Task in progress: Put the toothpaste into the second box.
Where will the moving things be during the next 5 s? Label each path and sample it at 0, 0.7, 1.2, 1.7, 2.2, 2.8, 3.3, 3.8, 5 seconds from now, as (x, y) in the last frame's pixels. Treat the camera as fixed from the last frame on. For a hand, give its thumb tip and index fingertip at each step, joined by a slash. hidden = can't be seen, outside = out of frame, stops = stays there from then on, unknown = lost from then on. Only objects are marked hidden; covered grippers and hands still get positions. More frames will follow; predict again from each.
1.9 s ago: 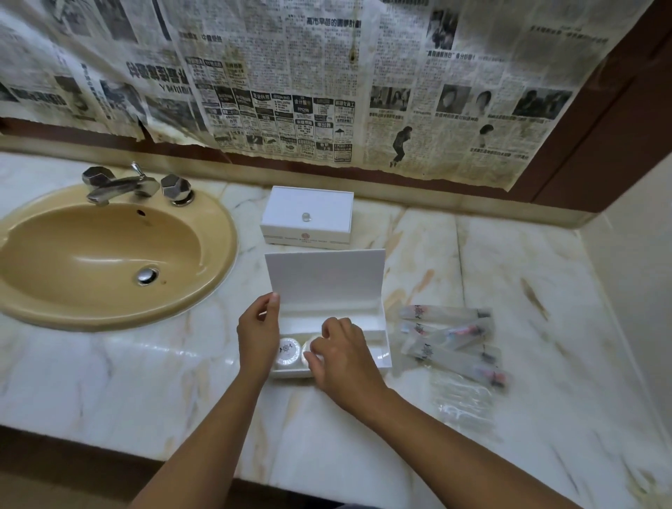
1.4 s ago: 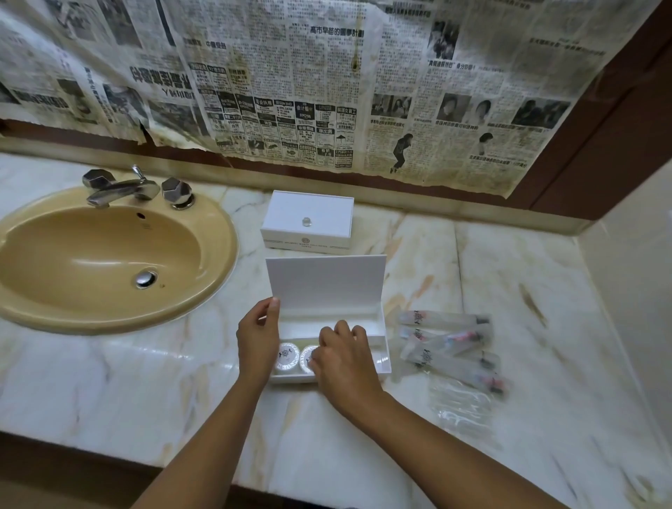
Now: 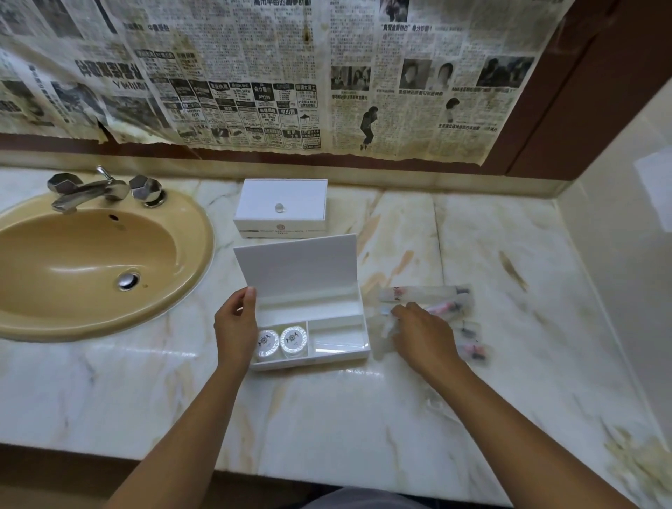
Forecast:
wrapped pink toothbrush: (460, 346) (304, 255) (342, 307) (333, 308) (311, 313) stops
wrapped dark toothbrush: (465, 330) (465, 330) (465, 330) (465, 330) (465, 330) (465, 330) (390, 326) (388, 322) (275, 316)
right hand: (403, 333)/(388, 322) (309, 245)/(295, 236) (285, 301)/(288, 303) (258, 319)/(278, 333) (333, 281)/(324, 277) (413, 328)/(398, 324) (419, 320)/(405, 316) (399, 312)/(393, 317) (288, 299)/(282, 299)

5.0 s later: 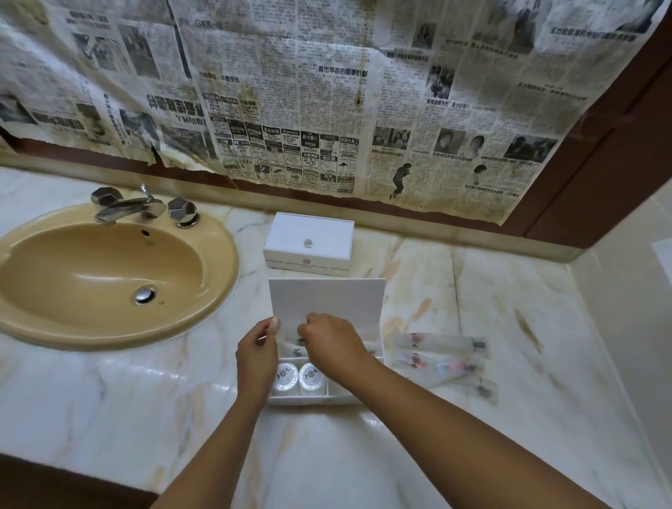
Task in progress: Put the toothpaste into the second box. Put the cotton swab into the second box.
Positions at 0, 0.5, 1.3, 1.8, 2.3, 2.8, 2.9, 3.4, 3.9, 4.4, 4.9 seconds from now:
wrapped dark toothbrush: (298, 349) (336, 346) (334, 346) (334, 346) (334, 346) (334, 346) (334, 346) hidden hidden hidden hidden
wrapped pink and white toothbrush: (439, 373) (439, 373) (439, 373) (439, 373) (410, 364) (373, 301) (348, 293) (301, 338) (341, 339) (336, 339) (317, 343)
right hand: (312, 335)/(306, 333) (287, 358)/(297, 360) (310, 345)/(307, 329) (413, 355)/(400, 340) (437, 359)/(421, 356) (386, 297)/(386, 301) (362, 293)/(361, 296) (319, 331)/(313, 335) (318, 345)/(315, 342) (282, 354)/(294, 351) (331, 322)/(325, 314)

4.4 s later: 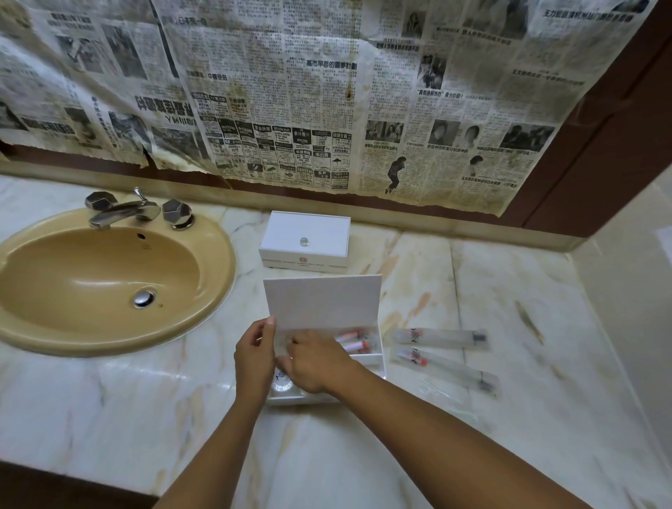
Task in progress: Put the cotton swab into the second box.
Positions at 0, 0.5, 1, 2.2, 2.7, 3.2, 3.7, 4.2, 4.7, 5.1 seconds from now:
wrapped pink and white toothbrush: (334, 338) (314, 342) (314, 342) (314, 342) hidden hidden hidden hidden hidden hidden
clear packet with toothpaste and dark tip: (441, 338) (441, 338) (440, 338) (304, 322) (304, 344) (335, 339) (327, 344) (327, 344) (327, 344) hidden
clear packet with red-capped toothpaste: (445, 370) (445, 370) (445, 370) (445, 370) (445, 370) (445, 370) (445, 370) (422, 347) (393, 272) (299, 343)
right hand: (279, 354)/(292, 351) (327, 321)/(322, 312) (420, 340)/(410, 326) (311, 320)/(318, 324) (313, 341)/(312, 336) (281, 355)/(289, 358) (390, 309)/(386, 310) (425, 341)/(419, 340) (391, 271)/(391, 261) (304, 343)/(304, 339)

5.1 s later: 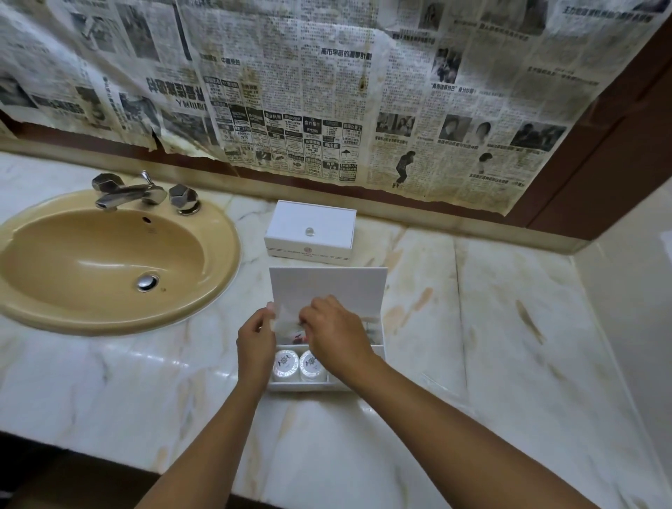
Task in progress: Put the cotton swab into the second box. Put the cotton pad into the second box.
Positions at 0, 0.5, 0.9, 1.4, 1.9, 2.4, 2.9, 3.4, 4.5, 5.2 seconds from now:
clear packet with red-capped toothpaste: (304, 329) (344, 330) (341, 331) (328, 330) stops
clear cotton swab packet: hidden hidden hidden hidden hidden (401, 373) (394, 362) (397, 318) (340, 364) (357, 371)
right hand: (307, 330)/(307, 327) (297, 327)/(303, 332) (287, 337)/(296, 335) (387, 362)/(387, 343) (416, 400)/(423, 380) (403, 363)/(399, 351) (412, 350)/(401, 346) (411, 320)/(403, 318) (344, 350)/(345, 364) (423, 371)/(406, 361)

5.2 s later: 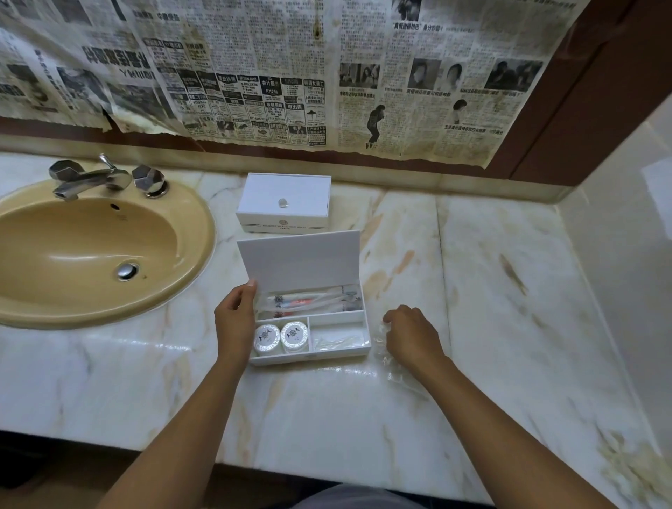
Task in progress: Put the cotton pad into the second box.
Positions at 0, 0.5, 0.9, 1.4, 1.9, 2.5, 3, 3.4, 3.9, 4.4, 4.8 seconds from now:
clear cotton swab packet: (386, 334) (385, 333) (385, 325) (357, 300) (323, 333) (322, 331) (338, 337) stops
clear cotton swab packet: hidden hidden hidden hidden hidden hidden hidden (384, 342) (383, 341) (383, 328) (355, 303)
right hand: (405, 333)/(389, 324) (390, 321)/(395, 324) (406, 318)/(387, 312) (366, 294)/(354, 287) (349, 334)/(340, 341) (326, 320)/(324, 324) (397, 323)/(381, 310) (399, 326)/(383, 321) (400, 328)/(384, 328) (394, 321)/(386, 318) (359, 300)/(358, 304)

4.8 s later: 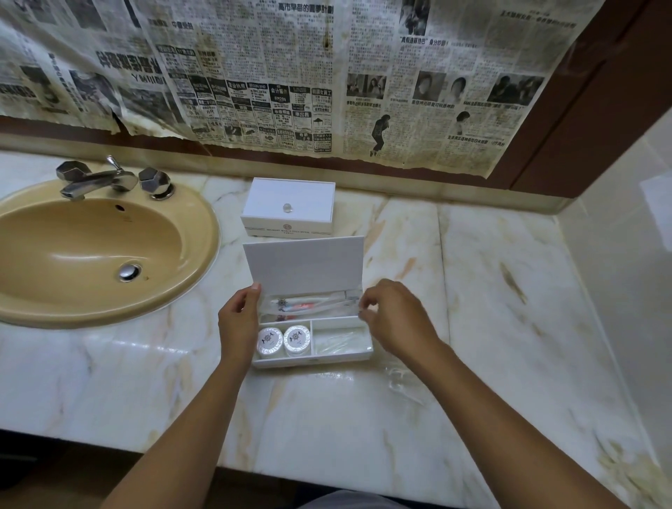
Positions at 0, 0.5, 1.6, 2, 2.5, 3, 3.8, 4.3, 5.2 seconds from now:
clear cotton swab packet: (358, 307) (328, 337) (340, 339) (340, 339) (340, 339) hidden hidden hidden hidden
clear cotton swab packet: hidden hidden (386, 347) (387, 333) (374, 302) (328, 336) (340, 340) stops
clear cotton swab packet: hidden hidden (407, 377) (407, 377) (407, 377) (407, 377) (407, 377) (402, 365) (393, 359)
right hand: (363, 304)/(361, 309) (347, 341)/(341, 339) (398, 336)/(386, 329) (403, 326)/(392, 325) (375, 295)/(372, 295) (351, 332)/(343, 338) (366, 324)/(358, 298) (403, 378)/(390, 326) (409, 343)/(396, 344)

